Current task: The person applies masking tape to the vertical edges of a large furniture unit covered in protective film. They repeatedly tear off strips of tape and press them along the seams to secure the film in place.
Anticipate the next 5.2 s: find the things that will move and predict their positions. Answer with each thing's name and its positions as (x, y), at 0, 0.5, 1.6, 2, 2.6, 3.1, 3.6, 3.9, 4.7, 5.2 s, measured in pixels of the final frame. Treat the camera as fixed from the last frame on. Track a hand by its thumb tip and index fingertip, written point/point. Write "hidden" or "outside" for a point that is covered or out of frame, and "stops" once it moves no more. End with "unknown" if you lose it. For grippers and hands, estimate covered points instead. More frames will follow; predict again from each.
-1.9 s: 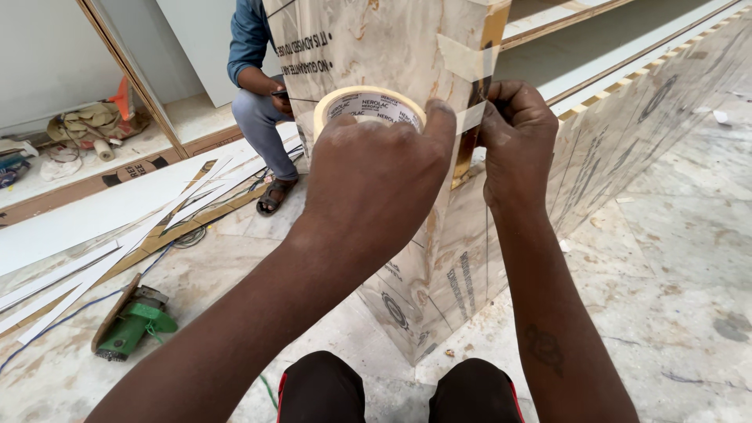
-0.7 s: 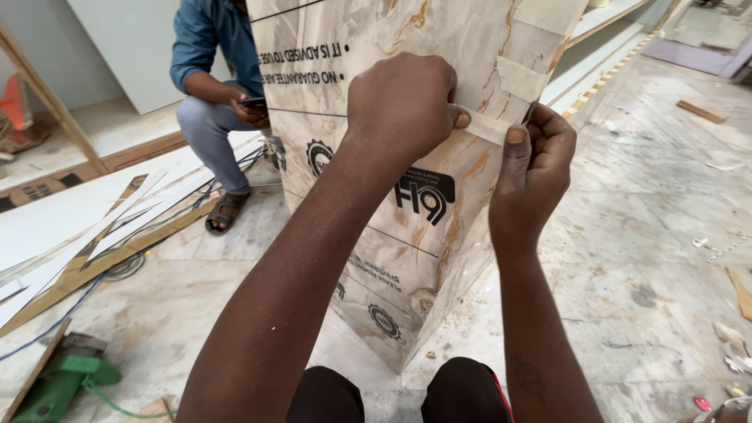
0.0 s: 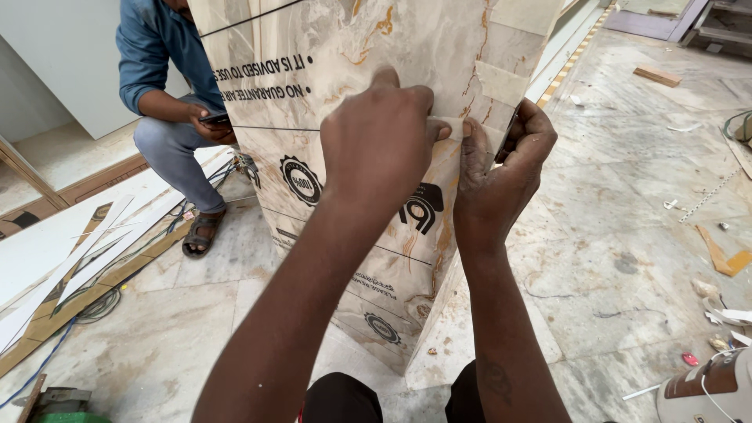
roll of cream masking tape: hidden (385, 208) (411, 209) (429, 199) (421, 171) hidden hidden hidden (386, 241) (424, 272)
left hand: (447, 129)/(420, 121) (403, 201)/(395, 203) (474, 229)/(455, 216) (486, 208)/(474, 216) (470, 184)/(447, 190) (451, 182)/(425, 182) (446, 166)/(419, 162) (443, 164)/(417, 159) (404, 239)/(398, 231) (455, 291)/(447, 269)
right hand: (469, 121)/(521, 104) (466, 120)/(515, 110) (512, 183)/(513, 183) (497, 146)/(494, 148) (485, 149)/(483, 149) (517, 143)/(484, 163) (472, 168)/(475, 163) (458, 164)/(479, 165) (456, 162)/(485, 161) (457, 264)/(465, 251)

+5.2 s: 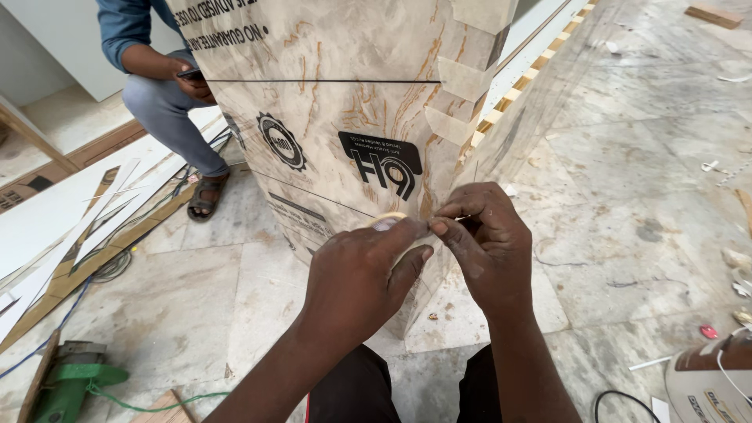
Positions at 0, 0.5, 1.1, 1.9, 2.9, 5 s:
roll of cream masking tape: (394, 233) (407, 208) (379, 192) (368, 185) hidden (312, 280)
left hand: (426, 252)/(419, 229) (461, 240)/(443, 195) (449, 212)/(436, 176) (436, 202)/(425, 173) (404, 172)/(386, 177) (338, 274)/(330, 263)
right hand: (432, 224)/(442, 209) (472, 210)/(478, 205) (477, 135)/(483, 134) (465, 137)/(503, 98) (479, 153)/(476, 126) unknown

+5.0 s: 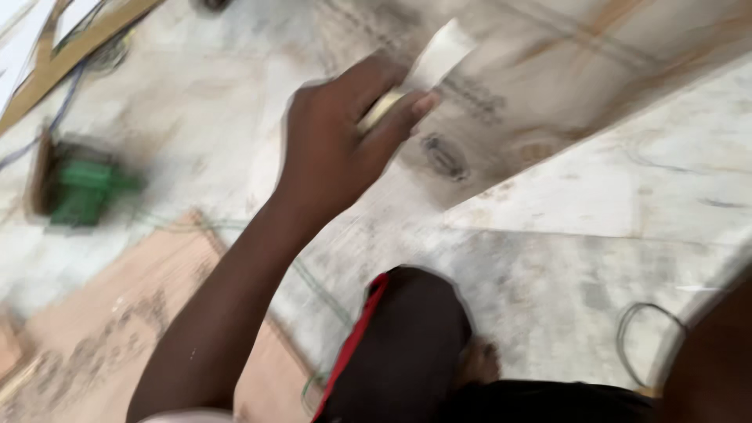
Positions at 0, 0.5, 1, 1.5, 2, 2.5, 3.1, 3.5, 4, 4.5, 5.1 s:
roll of cream masking tape: (383, 109) (420, 150) (448, 181) (471, 147) (341, 230) (388, 182) (441, 175) (443, 203) (429, 220) (440, 226) (426, 218)

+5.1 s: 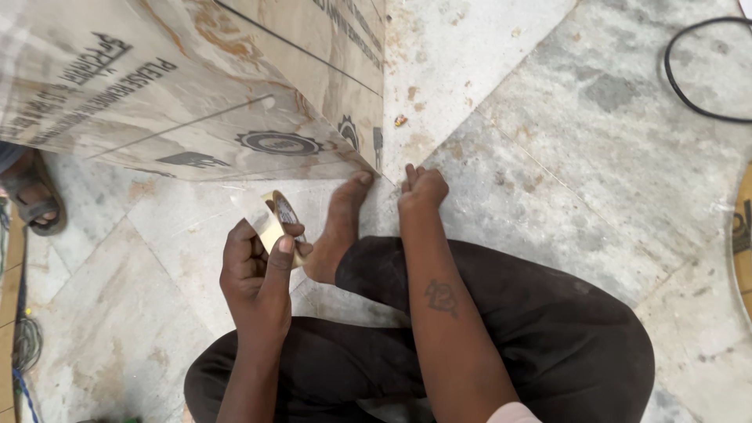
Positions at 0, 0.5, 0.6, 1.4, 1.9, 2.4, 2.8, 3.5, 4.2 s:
roll of cream masking tape: (283, 228) (304, 204) (272, 216) hidden hidden hidden hidden hidden hidden
left hand: (285, 238)/(276, 214) (309, 222)/(311, 197) (287, 234)/(287, 196) unknown
right hand: (429, 174)/(429, 168) (381, 165)/(381, 153) (327, 172)/(328, 121) unknown

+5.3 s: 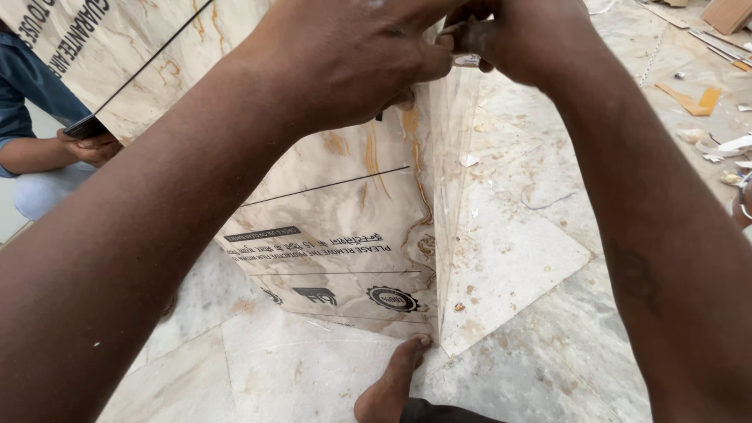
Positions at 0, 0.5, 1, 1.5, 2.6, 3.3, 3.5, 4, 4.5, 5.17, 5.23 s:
roll of cream masking tape: (468, 56) (486, 130) (467, 105) (469, 80) (473, 190) (463, 147) (463, 143) (476, 135) (487, 130) (499, 125) (495, 133)
left hand: (407, 78)/(410, 59) (413, 80)/(423, 62) (417, 101)/outside (422, 95)/outside (414, 172)/(409, 173) (399, 138)/(392, 145) (398, 138)/(392, 145) (406, 133)/(384, 141) (399, 129)/(419, 113) (418, 137)/(428, 125) (420, 134)/(427, 122)
right hand: (451, 38)/(455, 31) (472, 73)/(476, 92) (449, 48)/(475, 41) (445, 64)/(469, 40) (442, 198)/(458, 131) (439, 150)/(449, 130) (439, 145)/(450, 127) (446, 141)/(455, 122) (447, 108)/(463, 92) (453, 108)/(456, 110) (458, 108)/(465, 112)

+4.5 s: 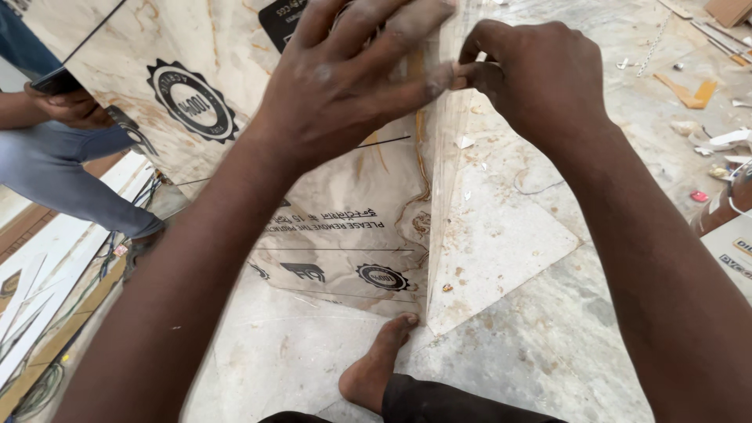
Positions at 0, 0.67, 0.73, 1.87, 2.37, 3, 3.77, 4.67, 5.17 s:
roll of cream masking tape: (495, 101) (506, 99) (502, 109) (476, 65) (471, 73) (474, 285) (472, 250) (495, 147) hidden
left hand: (408, 89)/(431, 72) (426, 102)/(436, 90) (428, 100)/(436, 88) outside unknown
right hand: (456, 76)/(474, 60) (461, 79)/(464, 82) (466, 80)/(473, 86) (454, 45)/(489, 12) (454, 49)/(481, 14) (461, 272)/(483, 251) (453, 274)/(453, 231) (454, 169)/(465, 137) (463, 156)/(471, 142)

